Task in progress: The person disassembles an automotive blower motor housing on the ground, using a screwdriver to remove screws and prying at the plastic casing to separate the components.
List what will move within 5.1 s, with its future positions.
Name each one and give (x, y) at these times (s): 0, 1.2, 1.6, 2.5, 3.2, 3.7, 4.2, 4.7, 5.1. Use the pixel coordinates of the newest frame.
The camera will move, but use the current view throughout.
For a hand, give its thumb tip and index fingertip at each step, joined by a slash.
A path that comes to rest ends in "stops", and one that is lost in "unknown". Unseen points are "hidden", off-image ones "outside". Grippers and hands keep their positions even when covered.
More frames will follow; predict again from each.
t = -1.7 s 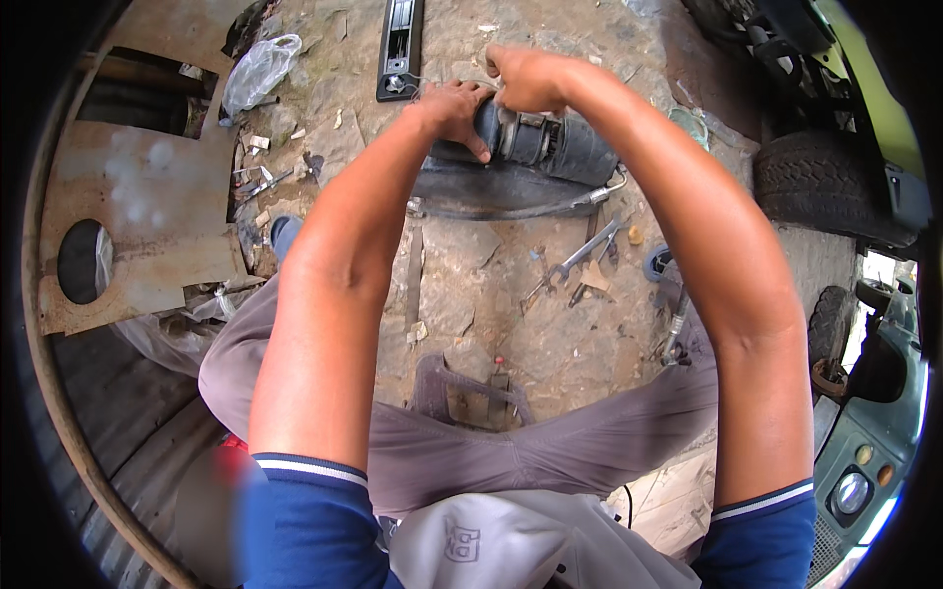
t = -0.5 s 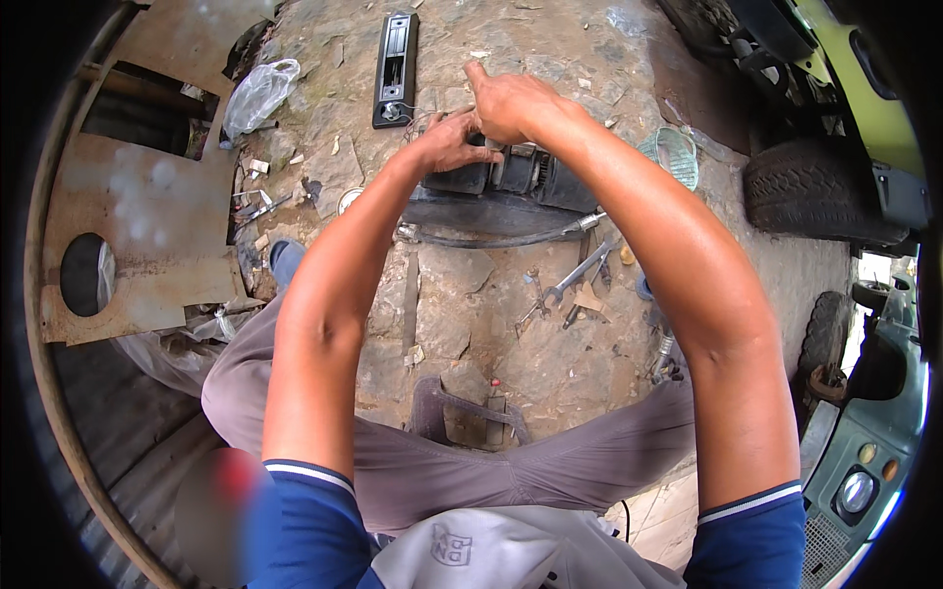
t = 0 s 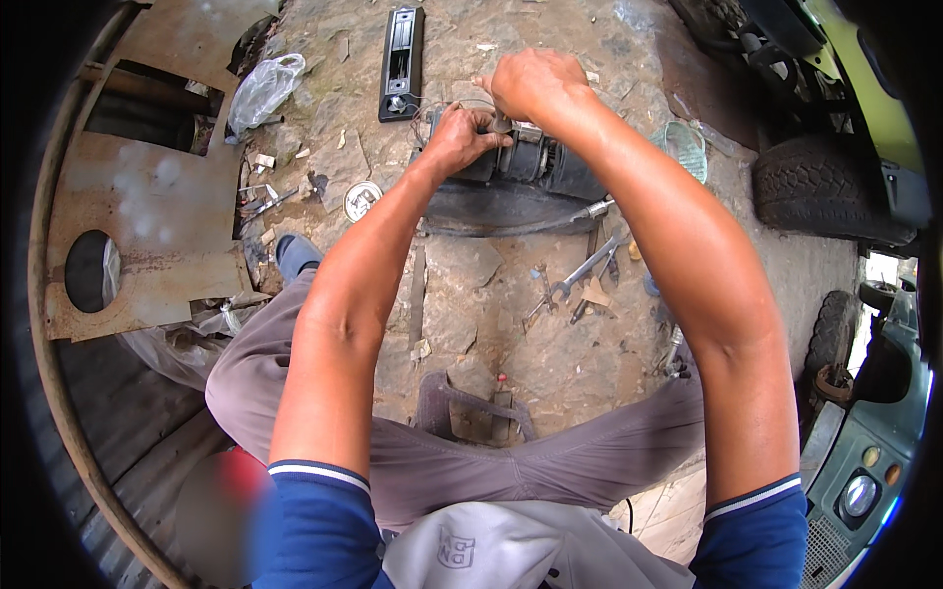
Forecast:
left hand: (511, 146)/(503, 136) (524, 128)/(513, 120) (529, 138)/(518, 121) (524, 131)/(516, 118) (527, 128)/(515, 117) (532, 130)/(519, 117) (525, 126)/(513, 115) stops
right hand: (491, 92)/(510, 85) (497, 89)/(513, 80) (499, 101)/(503, 90) (490, 86)/(522, 71) (506, 101)/(517, 96) (512, 85)/(516, 81) (504, 89)/(504, 74) (494, 78)/(488, 63) (482, 78)/(498, 65)

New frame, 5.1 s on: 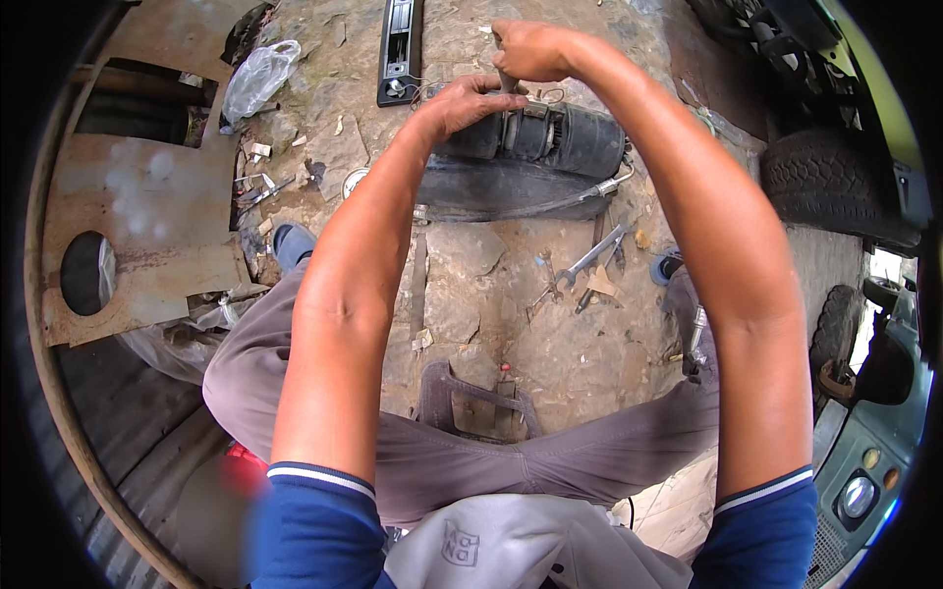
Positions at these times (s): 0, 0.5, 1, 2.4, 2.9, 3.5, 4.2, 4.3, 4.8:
yellow and black screwdriver: (508, 82) (504, 83) hidden hidden hidden hidden hidden hidden (506, 63)
left hand: (529, 105)/(518, 97) (529, 108)/(519, 99) (526, 108)/(517, 94) (521, 114)/(518, 101) (522, 124)/(511, 106) (527, 119)/(519, 106) (521, 119)/(517, 106) stops
right hand: (483, 59)/(500, 47) (493, 61)/(504, 57) (481, 63)/(501, 43) (480, 74)/(500, 45) (483, 65)/(493, 44) (500, 65)/(510, 47) (475, 87)/(489, 56) (486, 85)/(493, 54) (487, 74)/(497, 56)

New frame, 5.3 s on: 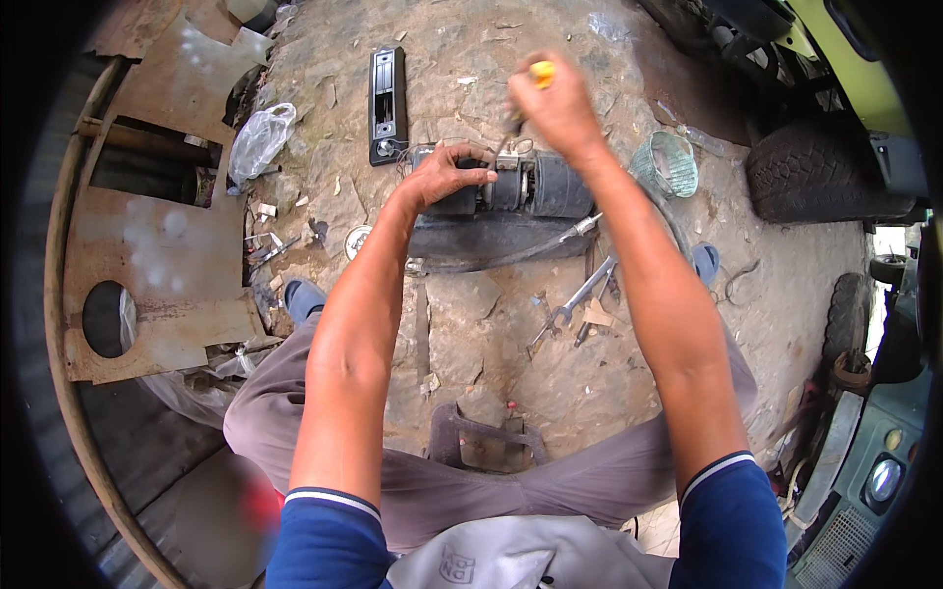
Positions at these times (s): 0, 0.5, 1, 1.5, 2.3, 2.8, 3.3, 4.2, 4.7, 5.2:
yellow and black screwdriver: (523, 106) (551, 156) (569, 191) (573, 194) (580, 201) (507, 138) (491, 142) hidden hidden hidden
left hand: (495, 179)/(492, 164) (494, 184)/(489, 173) (482, 212)/(472, 211) (476, 214)/(470, 215) (454, 157)/(440, 144) (457, 158)/(442, 143) unknown
right hand: (508, 82)/(515, 80) (552, 175)/(569, 148) (552, 185)/(568, 158) unknown

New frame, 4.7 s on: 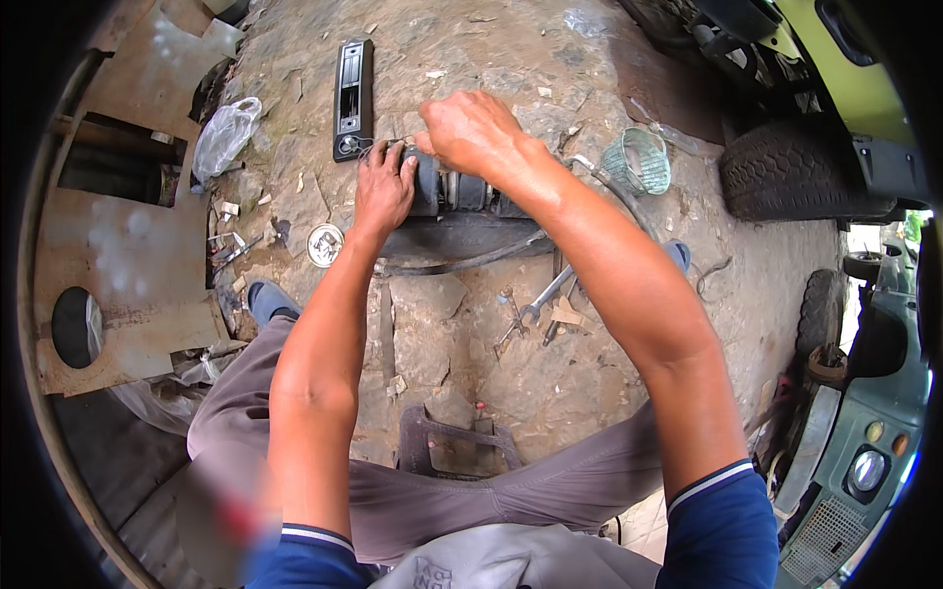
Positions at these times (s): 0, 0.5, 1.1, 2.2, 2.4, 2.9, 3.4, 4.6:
right hand: (426, 136)/(440, 127) (428, 132)/(444, 132) (425, 130)/(442, 130) (423, 144)/(440, 122) (430, 140)/(443, 117) (444, 159)/(425, 114) (421, 140)/(418, 96) (438, 150)/(419, 102)

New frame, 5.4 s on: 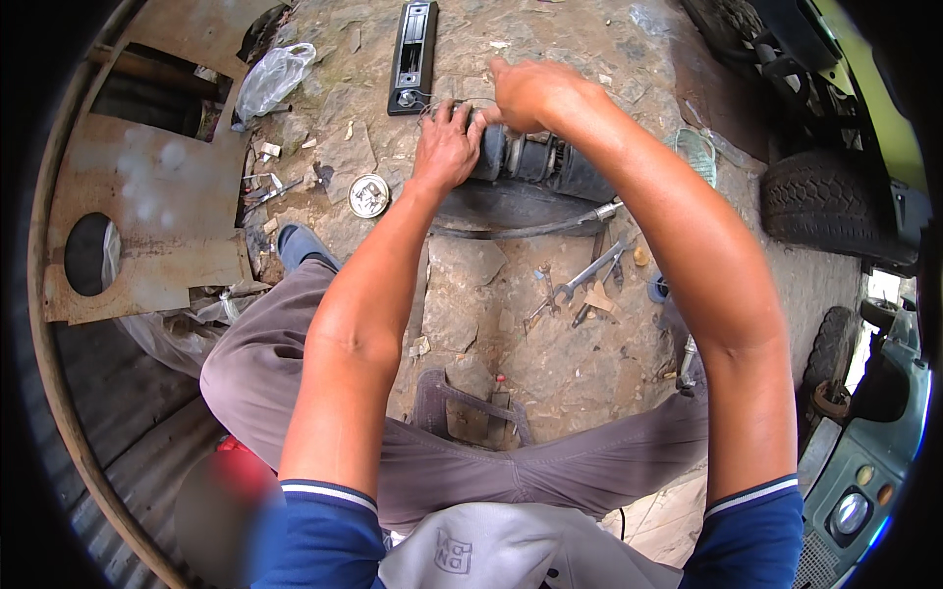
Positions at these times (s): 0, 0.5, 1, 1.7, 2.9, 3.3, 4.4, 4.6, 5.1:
right hand: (516, 109)/(506, 74) (515, 104)/(513, 94) (497, 107)/(510, 97) (502, 109)/(511, 100) (521, 117)/(519, 105) (523, 129)/(523, 105) (516, 126)/(500, 77) (512, 115)/(502, 72) (515, 114)/(502, 70)

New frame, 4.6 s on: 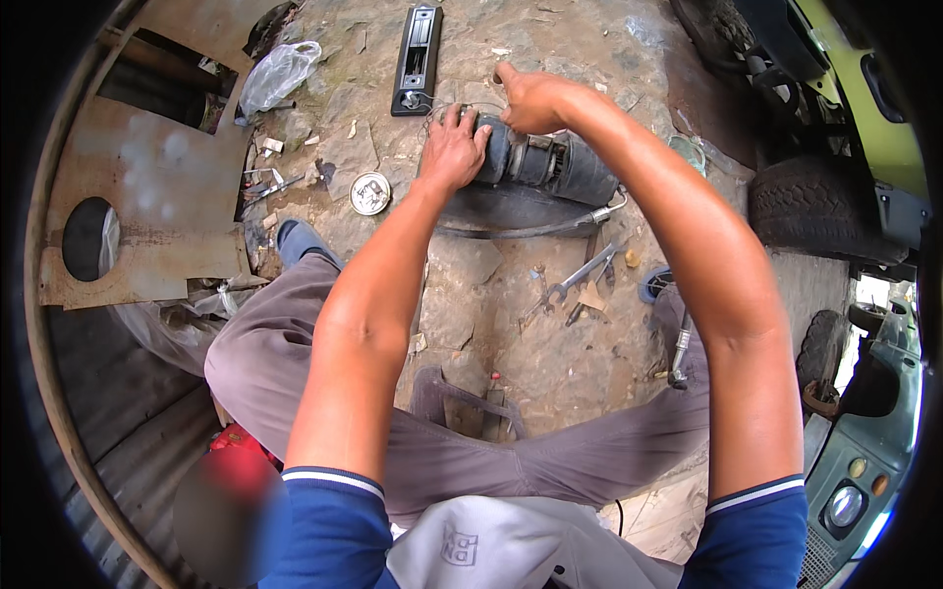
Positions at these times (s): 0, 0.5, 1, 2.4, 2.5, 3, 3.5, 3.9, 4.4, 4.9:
yellow and black screwdriver: hidden hidden hidden (607, 135) (630, 164) (573, 167) (576, 177) (589, 206) (592, 206) (588, 217)
left hand: (485, 131)/(471, 110) (483, 131)/(468, 111) (478, 131)/(464, 111) (477, 131)/(467, 110) (476, 133)/(466, 112) (474, 146)/(468, 139) (492, 193)/(488, 189) (487, 198)/(485, 202) (490, 196)/(485, 197) (477, 190)/(482, 193)
right hand: (512, 119)/(503, 79) (515, 119)/(504, 77) (523, 135)/(508, 94) (643, 114)/(636, 114) (669, 118)/(650, 116) (563, 166)/(578, 141) (565, 175)/(581, 147) (565, 180)/(579, 151) stops

